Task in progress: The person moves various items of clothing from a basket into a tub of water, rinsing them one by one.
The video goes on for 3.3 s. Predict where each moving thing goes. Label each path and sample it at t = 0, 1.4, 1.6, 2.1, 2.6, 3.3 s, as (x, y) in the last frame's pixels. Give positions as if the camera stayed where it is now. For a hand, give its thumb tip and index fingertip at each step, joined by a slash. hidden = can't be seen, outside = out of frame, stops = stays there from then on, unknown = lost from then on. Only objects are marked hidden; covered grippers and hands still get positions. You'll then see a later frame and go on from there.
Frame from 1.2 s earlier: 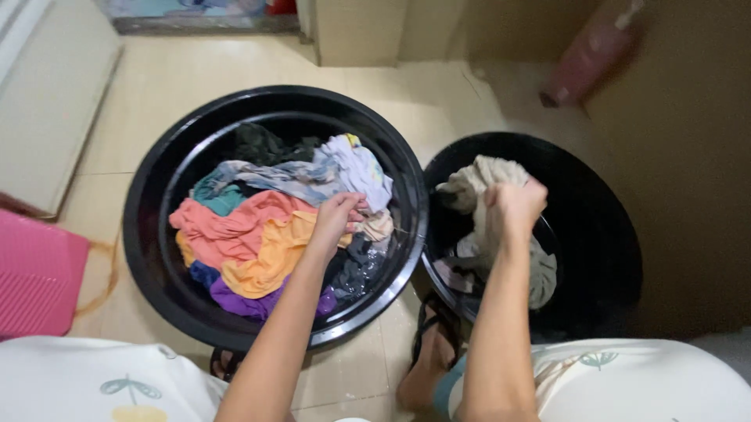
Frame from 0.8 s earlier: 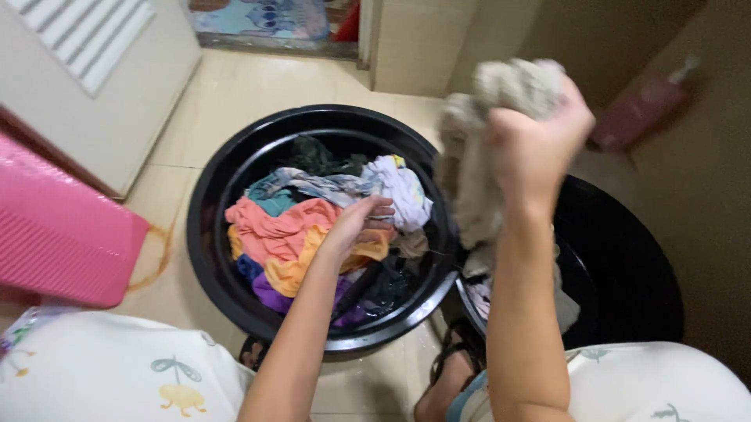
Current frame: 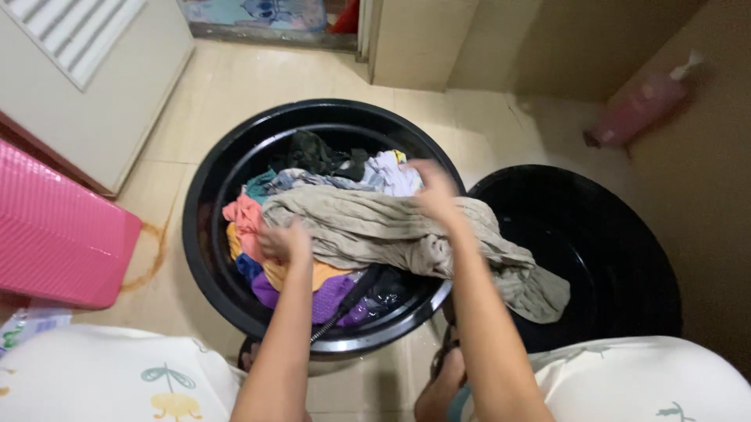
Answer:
large beige garment: (399, 234) (314, 149) (313, 198) (314, 200) (328, 194) (310, 186)
left hand: (295, 216)/(267, 217) (217, 114)/(211, 99) (260, 164)/(233, 149) (336, 222)/(322, 191) (325, 187)/(305, 173) (350, 232)/(351, 202)
right hand: (416, 192)/(406, 166) (380, 49)/(379, 9) (330, 154)/(342, 96) (408, 260)/(415, 241) (413, 143)/(390, 122) (466, 287)/(481, 284)

